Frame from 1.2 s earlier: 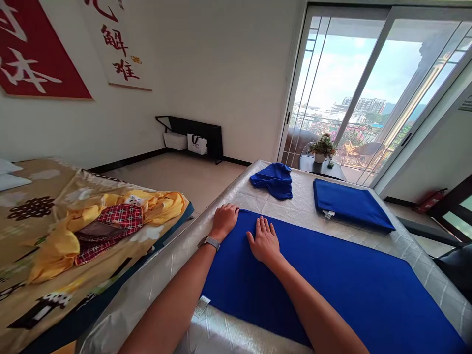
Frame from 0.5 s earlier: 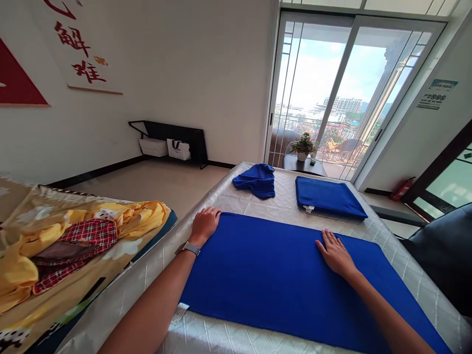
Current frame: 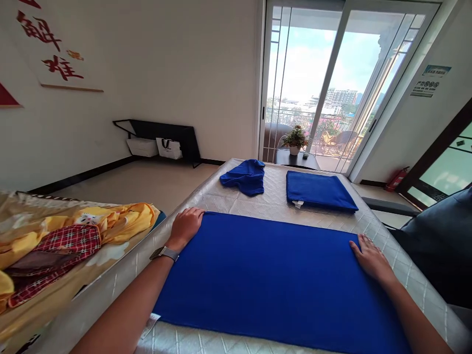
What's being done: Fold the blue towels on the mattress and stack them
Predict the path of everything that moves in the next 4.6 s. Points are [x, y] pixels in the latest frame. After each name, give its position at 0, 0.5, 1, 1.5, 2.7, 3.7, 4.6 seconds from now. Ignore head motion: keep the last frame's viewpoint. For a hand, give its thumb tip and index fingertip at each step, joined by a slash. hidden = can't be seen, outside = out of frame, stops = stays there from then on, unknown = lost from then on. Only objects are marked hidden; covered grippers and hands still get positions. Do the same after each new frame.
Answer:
left hand: [203, 213]/[206, 212] [203, 214]/[207, 211] [217, 222]/[217, 212] stops
right hand: [352, 243]/[359, 235] [353, 244]/[359, 235] [354, 245]/[360, 235] [344, 236]/[348, 225] [356, 247]/[365, 238] [268, 239]/[282, 223] [246, 288]/[262, 257]

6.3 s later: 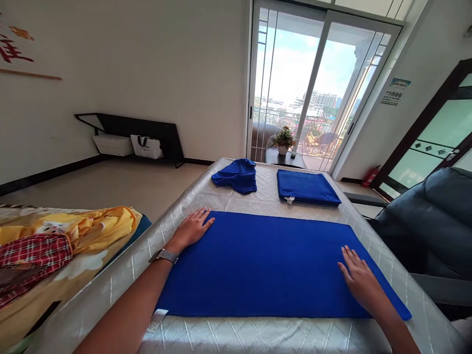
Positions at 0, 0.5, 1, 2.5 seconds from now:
left hand: [213, 219]/[210, 210] [213, 220]/[210, 210] [213, 220]/[211, 211] [223, 218]/[223, 211]
right hand: [340, 264]/[342, 250] [222, 239]/[233, 223] [259, 233]/[267, 220] [350, 224]/[345, 223]

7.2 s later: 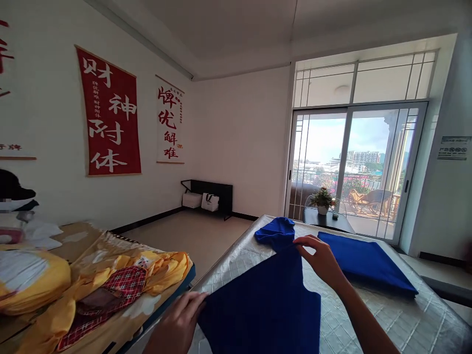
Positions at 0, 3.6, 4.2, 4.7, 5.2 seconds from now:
blue towel: [265, 310] outside [341, 297] [332, 330] [329, 334]
left hand: [199, 301]/[207, 295] [283, 250]/[278, 248] [281, 279]/[279, 281] [273, 343]/[273, 346] outside
right hand: [298, 245]/[292, 243] outside outside/[433, 353] outside outside

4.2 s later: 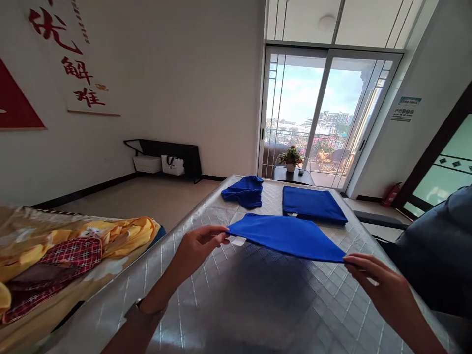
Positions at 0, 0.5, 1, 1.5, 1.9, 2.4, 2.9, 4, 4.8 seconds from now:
blue towel: [286, 237] [279, 259] [277, 261] stops
left hand: [229, 232]/[230, 234] [227, 278]/[229, 280] [221, 287]/[224, 288] [283, 289]/[286, 281] [310, 294]/[310, 267] unknown
right hand: [348, 271]/[342, 261] [333, 312]/[324, 308] [332, 320]/[322, 315] [327, 321]/[320, 297] [323, 323]/[317, 295] [321, 319]/[316, 298] [302, 263]/[308, 249] [303, 264]/[308, 251] [300, 239]/[304, 230]

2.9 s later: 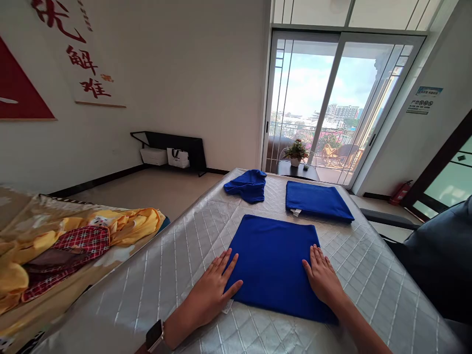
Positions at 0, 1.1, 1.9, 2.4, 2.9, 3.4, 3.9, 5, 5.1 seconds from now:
left hand: [239, 282]/[239, 254] [252, 243]/[246, 228] [250, 244]/[247, 230] [249, 244]/[246, 229] [297, 253]/[294, 237] [281, 230]/[278, 221] [257, 223]/[254, 214] stops
right hand: [304, 260]/[310, 246] [305, 262]/[311, 248] [303, 235]/[307, 226] stops

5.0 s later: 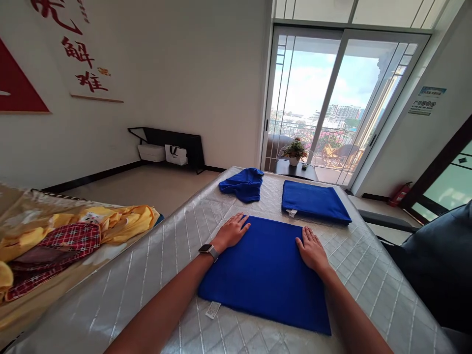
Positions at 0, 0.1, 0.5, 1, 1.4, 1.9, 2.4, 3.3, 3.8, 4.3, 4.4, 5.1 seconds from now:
left hand: [249, 226]/[250, 217] [250, 226]/[249, 217] [277, 228]/[271, 217] [310, 244]/[305, 230] [280, 234]/[273, 222] [257, 227]/[250, 216] [257, 227]/[249, 216] [256, 227]/[250, 216] [257, 227]/[251, 216] [294, 252]/[293, 235] [306, 262]/[305, 243] [249, 246]/[242, 229]
right hand: [297, 238]/[303, 228] [297, 238]/[303, 228] [297, 238]/[303, 228] [300, 243]/[301, 229] [297, 238]/[303, 228] [297, 240]/[304, 229] [297, 240]/[304, 229] [300, 250]/[306, 237] [297, 253]/[305, 240] stops

